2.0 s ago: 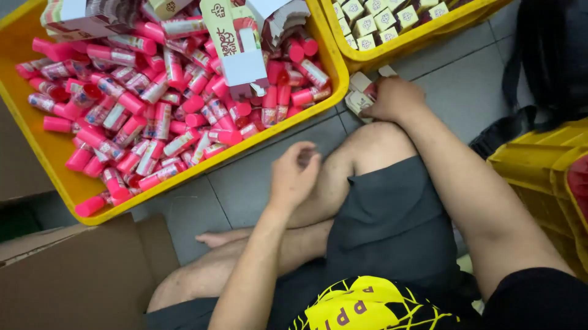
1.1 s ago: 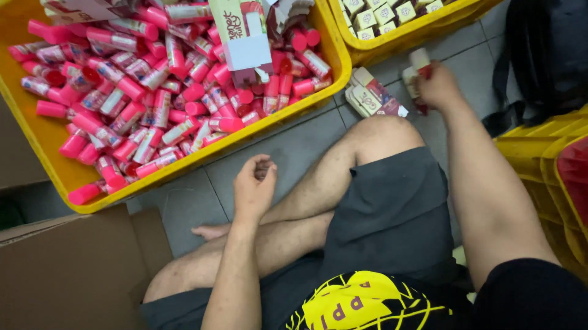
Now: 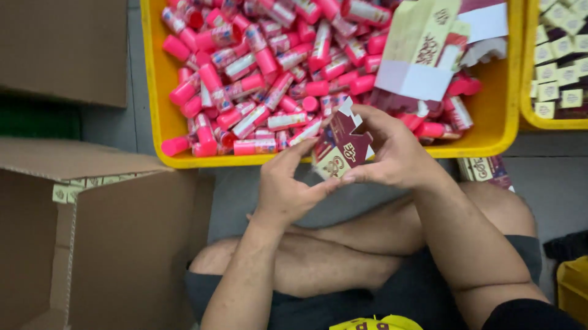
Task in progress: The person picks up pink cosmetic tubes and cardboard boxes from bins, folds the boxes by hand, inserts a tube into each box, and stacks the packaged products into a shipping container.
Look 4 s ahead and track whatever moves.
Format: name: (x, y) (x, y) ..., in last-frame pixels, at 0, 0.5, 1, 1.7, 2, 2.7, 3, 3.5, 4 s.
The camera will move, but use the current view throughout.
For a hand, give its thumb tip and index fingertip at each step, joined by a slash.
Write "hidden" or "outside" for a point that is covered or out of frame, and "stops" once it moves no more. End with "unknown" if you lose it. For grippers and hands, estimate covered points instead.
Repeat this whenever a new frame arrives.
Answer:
cream and maroon product box: (340, 145) (342, 150) (344, 157) (336, 153) (337, 152) (342, 148) (339, 151) (328, 159) (321, 152)
left hand: (345, 184)/(318, 138) (358, 182)/(328, 127) (357, 176)/(336, 131) (357, 174)/(333, 132) (357, 170)/(334, 129) (358, 168)/(345, 155) (356, 162)/(347, 158) (346, 166)/(327, 171) (343, 159)/(324, 158)
right hand: (341, 192)/(337, 119) (386, 145)/(351, 120) (367, 146)/(358, 144) (350, 173)/(344, 129) (347, 160)/(344, 143) (363, 150)/(343, 141) (342, 156)/(342, 141) (344, 169)/(343, 160) (339, 164)/(336, 160)

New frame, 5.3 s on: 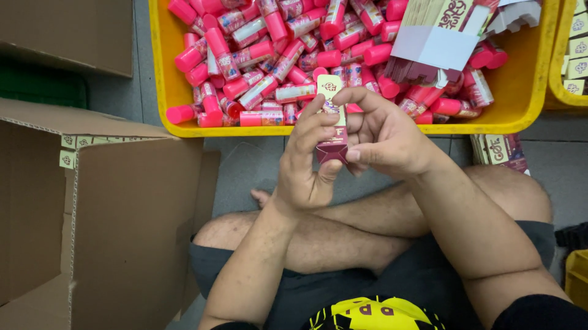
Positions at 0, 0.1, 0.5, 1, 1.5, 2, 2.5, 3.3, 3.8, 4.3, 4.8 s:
cream and maroon product box: (332, 124) (334, 124) (336, 123) (338, 112) (284, 80) (274, 75) (311, 104) (330, 113) (342, 120) (330, 121) (335, 116)
pink cosmetic tube: hidden hidden hidden hidden (346, 111) (349, 105) (366, 98) (366, 106) hidden hidden hidden
left hand: (342, 163)/(337, 128) (345, 169)/(340, 131) (353, 172)/(345, 136) (347, 157)/(317, 132) (298, 112)/(276, 87) (290, 106)/(264, 83) (306, 125)/(304, 92) (320, 134)/(320, 100) (335, 135)/(334, 104) (331, 126)/(326, 104) (341, 135)/(323, 102)
right hand: (352, 157)/(339, 97) (356, 160)/(338, 96) (360, 157)/(341, 93) (356, 95)/(337, 76) (359, 109)/(355, 78) (359, 120)/(357, 101) (390, 114)/(406, 85) (377, 120)/(384, 93) (360, 119)/(343, 95) (336, 125)/(330, 105) (335, 122)/(334, 111)

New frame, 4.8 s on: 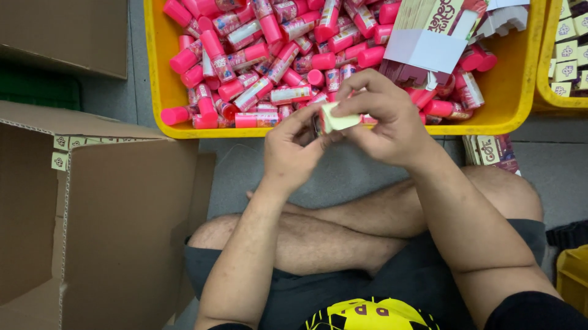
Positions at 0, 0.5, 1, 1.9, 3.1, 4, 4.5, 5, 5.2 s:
cream and maroon product box: (334, 119) (334, 118) (332, 107) hidden hidden hidden hidden hidden hidden
cream and maroon product box: (496, 151) (496, 151) (496, 151) hidden hidden (459, 92) (494, 105) (348, 82) (349, 91)
left hand: (341, 138)/(323, 106) (343, 139)/(323, 104) (341, 131)/(316, 97) (277, 138)/(254, 118) (283, 150)/(279, 128) (435, 104)/(426, 100) (483, 129)/(515, 77) (348, 117)/(333, 86) (363, 138)/(334, 77)

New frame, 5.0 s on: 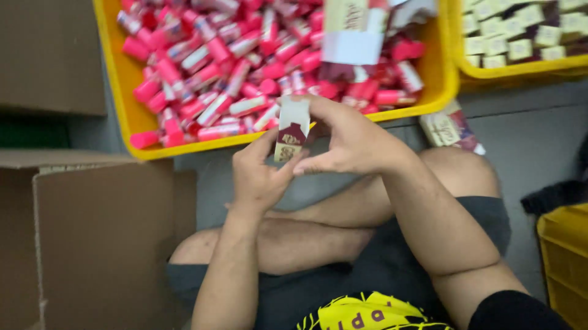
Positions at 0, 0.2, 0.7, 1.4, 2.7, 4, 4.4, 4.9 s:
cream and maroon product box: (292, 130) (299, 134) (302, 149) (303, 144) (296, 150) (295, 124) (287, 116) (296, 113)
left hand: (302, 156)/(285, 129) (319, 174)/(284, 121) (313, 166)/(291, 128) (306, 157)/(300, 140) (303, 163)/(286, 145) (297, 161)/(292, 137) (302, 159)/(285, 135) (312, 148)/(282, 117)
right hand: (303, 172)/(283, 111) (303, 163)/(294, 111) (308, 156)/(307, 128) (310, 151)/(304, 135) (312, 153)/(312, 147) (310, 164)/(303, 118) (314, 151)/(318, 100) (300, 138)/(308, 91)

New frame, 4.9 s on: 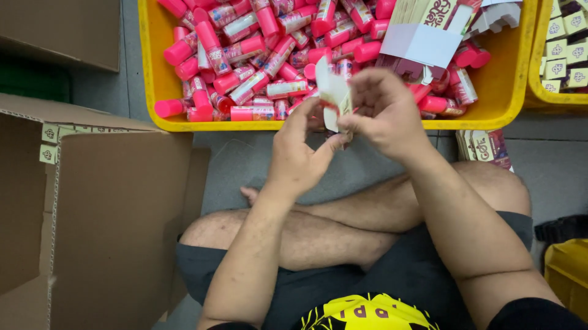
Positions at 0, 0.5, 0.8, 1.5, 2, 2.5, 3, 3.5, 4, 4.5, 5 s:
cream and maroon product box: (335, 99) (288, 85) (289, 86) (284, 85) (333, 113) (344, 127) (345, 127) (337, 137) (336, 132) (320, 126) (324, 130)
pink cosmetic tube: hidden (352, 111) (356, 113) (354, 109) (399, 107) (402, 105) hidden hidden hidden hidden hidden
left hand: (347, 139)/(320, 101) (304, 118)/(271, 87) (305, 118)/(272, 85) (302, 116)/(270, 86) (328, 139)/(325, 104) (339, 148)/(344, 112) (335, 146)/(339, 113) (342, 147)/(331, 114) (349, 161)/(331, 115) (324, 144)/(306, 117) (330, 149)/(315, 119)
right hand: (335, 126)/(351, 77) (336, 113)/(351, 107) (348, 114)/(364, 115) (362, 117)/(348, 96) (376, 134)/(441, 57) (366, 121)/(422, 78) (366, 115)/(343, 108) (344, 134)/(334, 120) (338, 127)/(337, 115) (325, 138)/(322, 124) (335, 143)/(326, 136)

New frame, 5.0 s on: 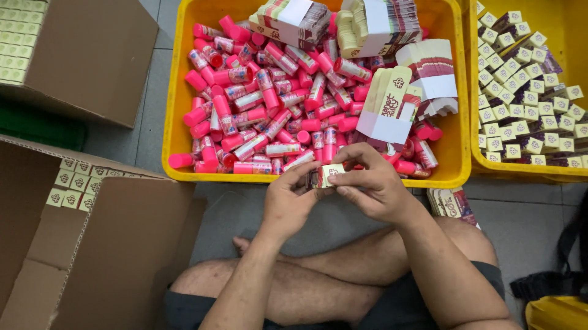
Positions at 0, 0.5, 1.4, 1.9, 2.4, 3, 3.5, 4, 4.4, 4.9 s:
cream and maroon product box: (328, 176) (323, 172) (22, 252) (114, 222) hidden hidden hidden hidden hidden hidden
bunch of flat unfolded boxes: (452, 204) (452, 204) (452, 204) (452, 204) (452, 204) (452, 204) (437, 136) (456, 136) (523, 121) (235, 30)
left hand: (333, 193)/(320, 166) (335, 186)/(316, 161) (227, 189)/(223, 172) (222, 194)/(219, 179) (230, 189)/(225, 180) (390, 177)/(387, 170) (389, 169)/(387, 161) (353, 158)/(354, 147) (261, 87)/(256, 63) (199, 87)/(188, 73)
right hand: (337, 188)/(329, 181) (328, 194)/(319, 176) (65, 249)/(8, 235) (146, 236)/(151, 229) (142, 212)/(148, 203) (465, 149)/(474, 142) (428, 157)/(445, 136) (453, 158)/(472, 134) (490, 156)/(542, 98) (235, 59)/(248, 32)

